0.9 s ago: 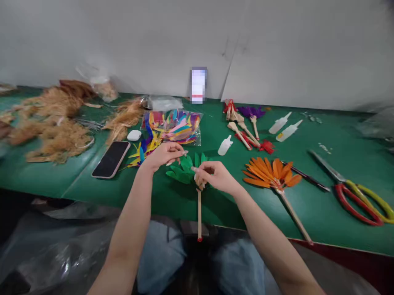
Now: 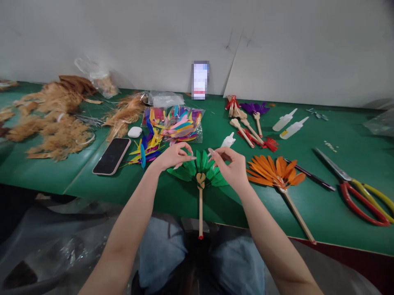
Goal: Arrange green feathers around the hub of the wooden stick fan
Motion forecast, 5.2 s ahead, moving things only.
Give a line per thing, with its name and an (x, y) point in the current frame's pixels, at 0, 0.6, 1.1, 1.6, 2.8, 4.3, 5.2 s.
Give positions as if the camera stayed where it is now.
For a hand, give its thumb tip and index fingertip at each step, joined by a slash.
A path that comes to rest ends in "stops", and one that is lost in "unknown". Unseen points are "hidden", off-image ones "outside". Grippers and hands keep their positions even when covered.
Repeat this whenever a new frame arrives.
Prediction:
left hand: (197, 159)/(191, 155) (196, 158)/(192, 153) (198, 153)/(194, 150) (202, 155)/(200, 149) (192, 141)/(192, 141) (195, 148)/(193, 147) (199, 157)/(198, 152)
right hand: (211, 153)/(211, 158) (197, 169)/(199, 173) (194, 171)/(198, 175) (215, 174)/(209, 165) unknown

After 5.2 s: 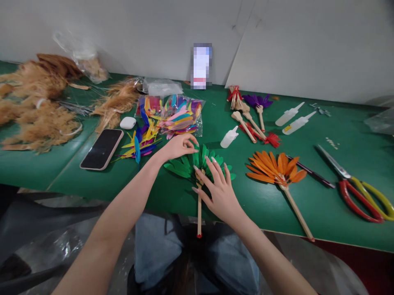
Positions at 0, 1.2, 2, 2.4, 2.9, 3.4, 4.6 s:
left hand: (198, 152)/(197, 146) (196, 151)/(195, 147) (198, 145)/(194, 143) (199, 155)/(195, 145) (197, 154)/(196, 145) (195, 142)/(193, 141) (192, 137)/(189, 139)

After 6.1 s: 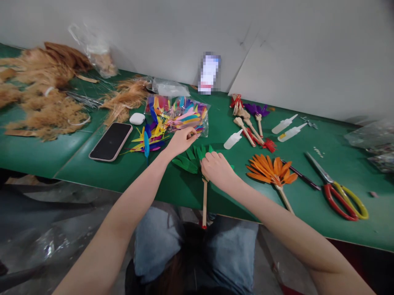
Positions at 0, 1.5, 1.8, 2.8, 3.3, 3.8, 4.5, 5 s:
left hand: (199, 135)/(196, 138) (197, 138)/(196, 140) (201, 141)/(197, 146) (207, 148)/(204, 147) (202, 137)/(198, 145) (204, 139)/(198, 147) (209, 151)/(200, 152) (206, 150)/(202, 149)
right hand: (204, 163)/(206, 167) (208, 199)/(209, 181) (200, 204)/(200, 188) (199, 204)/(198, 190) stops

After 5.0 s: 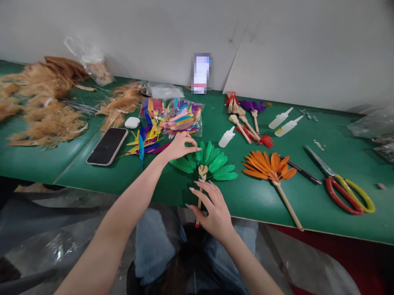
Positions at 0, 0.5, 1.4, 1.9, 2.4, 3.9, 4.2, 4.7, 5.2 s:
left hand: (200, 150)/(196, 149) (201, 147)/(196, 150) (200, 145)/(197, 149) (197, 141)/(193, 145) (198, 141)/(203, 140) (208, 225)/(216, 213) (206, 225)/(216, 213) stops
right hand: (193, 204)/(192, 191) (193, 204)/(190, 190) (198, 183)/(198, 165) stops

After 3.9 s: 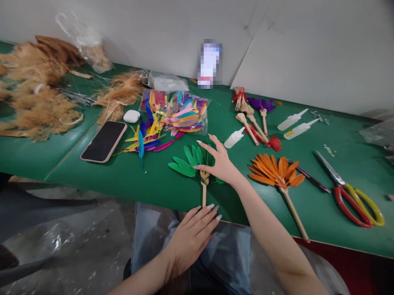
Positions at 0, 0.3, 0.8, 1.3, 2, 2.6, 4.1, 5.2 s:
left hand: (210, 232)/(219, 220) (208, 231)/(219, 220) (207, 230)/(220, 219) (206, 230)/(220, 219) (203, 230)/(219, 218) (208, 232)/(219, 219) (197, 139)/(198, 140) (187, 215)/(182, 227)

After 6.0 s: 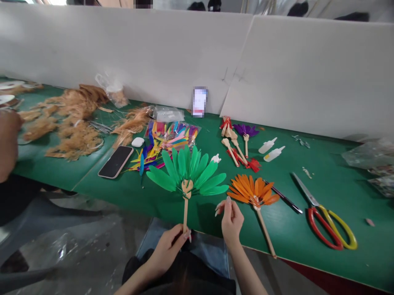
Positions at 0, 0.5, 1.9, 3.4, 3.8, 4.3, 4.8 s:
green feather fan with wooden stick handle: (187, 187) (191, 179) (193, 184) (196, 185) (196, 184) (196, 184) (194, 186)
left hand: (190, 231)/(188, 243) (194, 224)/(194, 234) (176, 183)/(177, 195) (178, 183)/(173, 194) (178, 183)/(173, 194) (174, 181)/(173, 196) (179, 178)/(171, 192)
right hand: (227, 200)/(219, 208) (208, 204)/(205, 199) (190, 198)/(185, 196) (192, 198)/(187, 196) (191, 197)/(186, 195) (192, 198)/(187, 196) (189, 199)/(185, 198)

